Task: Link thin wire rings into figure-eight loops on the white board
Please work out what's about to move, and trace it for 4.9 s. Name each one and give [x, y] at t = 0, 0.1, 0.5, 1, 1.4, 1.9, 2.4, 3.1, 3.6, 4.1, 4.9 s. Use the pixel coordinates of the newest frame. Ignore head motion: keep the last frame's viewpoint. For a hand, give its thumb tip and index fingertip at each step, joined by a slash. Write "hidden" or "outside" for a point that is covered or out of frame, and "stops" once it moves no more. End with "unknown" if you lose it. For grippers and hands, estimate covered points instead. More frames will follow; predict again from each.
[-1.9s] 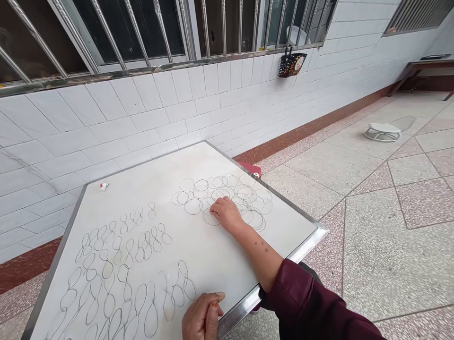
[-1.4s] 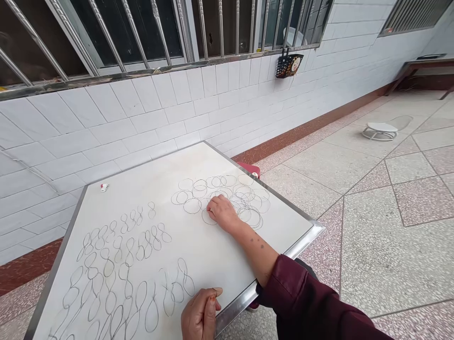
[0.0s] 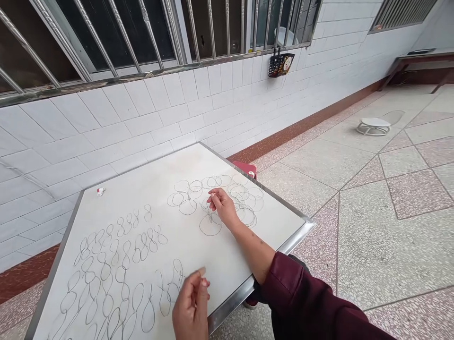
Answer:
thin wire ring: [215, 212] [216, 213] [215, 213] [212, 210] [208, 211] [206, 212] [207, 212] [209, 210] [209, 208] [214, 206] outside
left hand: [203, 278]/[202, 271] [198, 258]/[192, 249] [208, 216]/[194, 203] [208, 211]/[193, 205] [202, 209]/[188, 203] [202, 211]/[190, 202] [200, 212]/[190, 204] [200, 211]/[192, 204] [196, 211]/[190, 204] [200, 212]/[191, 202] outside/[213, 321]
right hand: [212, 195]/[209, 195] [212, 195]/[209, 195] [212, 195]/[207, 195] [211, 196]/[206, 195] [208, 199]/[202, 199] [210, 203]/[200, 202] [211, 203]/[203, 202] [212, 198]/[207, 199] [216, 197]/[212, 199] [217, 193]/[216, 195] [229, 312]/[221, 312]

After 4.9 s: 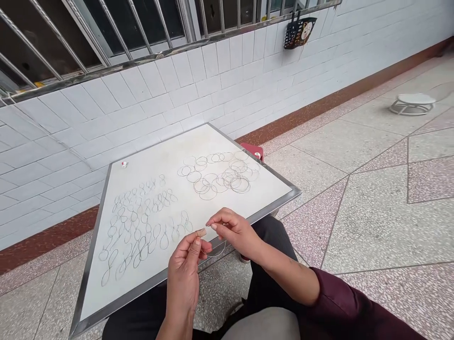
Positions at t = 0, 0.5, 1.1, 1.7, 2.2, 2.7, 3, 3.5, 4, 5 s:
thin wire ring: [215, 241] [202, 276] [214, 281] [217, 283] [215, 283] [200, 269] [199, 267] [198, 265] [198, 267] [205, 271]
left hand: [199, 238]/[203, 232] [185, 272]/[191, 264] [198, 272]/[204, 273] [200, 271]/[200, 253] [201, 271]/[196, 248] [188, 268]/[176, 247] [185, 268]/[175, 249] [184, 270]/[171, 252] [192, 269]/[176, 250] [205, 279]/[190, 251]
right hand: [213, 226]/[208, 227] [197, 256]/[196, 261] [205, 259]/[202, 262] [205, 265]/[203, 266] [202, 268]/[202, 271] [216, 271]/[209, 268] [216, 261]/[211, 270] [208, 259]/[206, 266] [208, 270]/[192, 255] [206, 284]/[197, 266]

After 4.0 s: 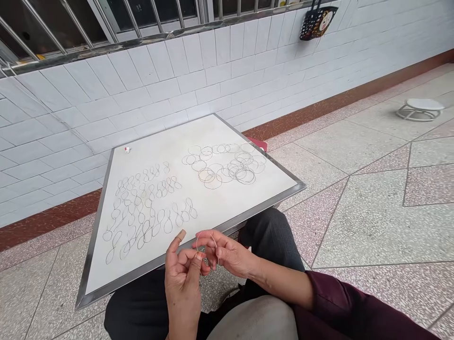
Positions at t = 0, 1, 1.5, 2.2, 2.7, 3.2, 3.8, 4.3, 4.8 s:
thin wire ring: [206, 248] [213, 252] [218, 245] [217, 248] [218, 249] [218, 252] [217, 260] [215, 268] [215, 266]
left hand: [201, 249]/[184, 231] [214, 259]/[197, 234] unknown
right hand: [216, 251]/[199, 237] [214, 264]/[205, 247] [217, 262]/[209, 240] [219, 262]/[211, 244] [215, 266]/[209, 247] [215, 267]/[212, 256] [215, 275]/[213, 264] [214, 265]/[210, 263] [212, 258]/[214, 257]

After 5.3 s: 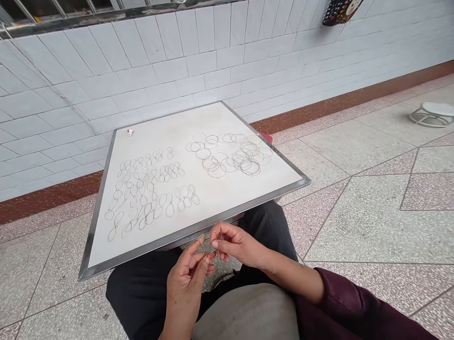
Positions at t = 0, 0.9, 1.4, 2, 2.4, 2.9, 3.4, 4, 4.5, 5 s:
thin wire ring: [215, 249] [212, 250] [209, 248] [205, 245] [206, 246] [203, 246] [206, 247] [205, 245] [207, 252] [205, 252]
left hand: [208, 254]/[202, 237] [210, 251]/[199, 231] [208, 250]/[196, 230] [207, 251]/[196, 230] [210, 253]/[196, 229] [203, 249]/[189, 228] [202, 253]/[199, 230] [207, 247]/[193, 227] [209, 251]/[197, 233] [206, 250]/[195, 231]
right hand: [211, 245]/[213, 244] [206, 246]/[211, 246] [211, 254]/[204, 245] [207, 252]/[205, 248] [206, 251]/[206, 249] [208, 260]/[200, 241] [205, 246]/[210, 243] [207, 245]/[212, 241] [206, 251]/[202, 245] [209, 250]/[204, 243]

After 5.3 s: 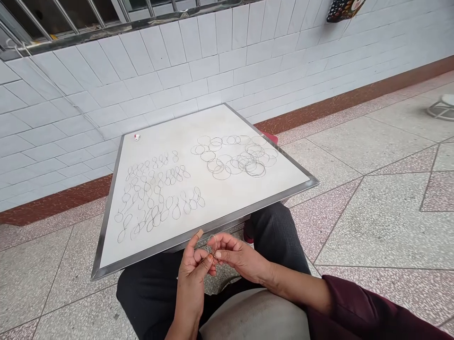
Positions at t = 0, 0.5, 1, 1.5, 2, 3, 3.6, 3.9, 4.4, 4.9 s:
thin wire ring: [213, 253] [214, 256] [212, 255] [212, 257] [214, 249] [210, 238] stops
left hand: [211, 252]/[201, 232] [214, 256]/[204, 235] [211, 256]/[199, 232] [209, 257]/[204, 228] [212, 249]/[205, 218] [206, 239]/[191, 223] [209, 238]/[191, 223] [204, 237]/[188, 223] [210, 242]/[200, 224] [212, 244]/[203, 226]
right hand: [217, 255]/[211, 246] [215, 255]/[216, 252] [218, 252]/[213, 238] [214, 257]/[214, 257] [216, 252]/[216, 246] [214, 241]/[216, 239] [213, 240]/[215, 239] [210, 244]/[211, 241] stops

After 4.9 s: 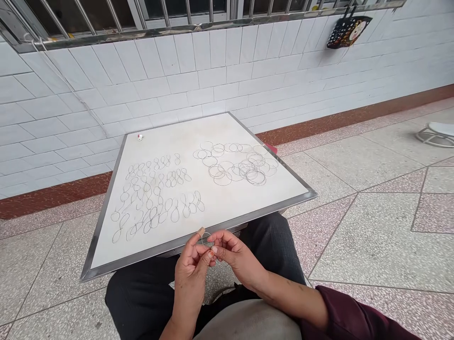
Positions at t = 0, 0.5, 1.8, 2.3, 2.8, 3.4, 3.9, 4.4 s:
thin wire ring: [208, 242] [209, 244] [221, 265] [210, 245] [205, 242] [207, 242] [208, 243] [209, 247]
left hand: [212, 248]/[203, 229] [210, 248]/[202, 232] [222, 259]/[211, 233] [212, 248]/[200, 229] [205, 243]/[198, 229] [208, 246]/[199, 232] stops
right hand: [213, 249]/[210, 243] [214, 252]/[212, 243] [216, 245]/[216, 252] [216, 249]/[215, 241] [210, 252]/[214, 251] [211, 251]/[214, 253] [210, 255]/[212, 254] [211, 258]/[210, 255]

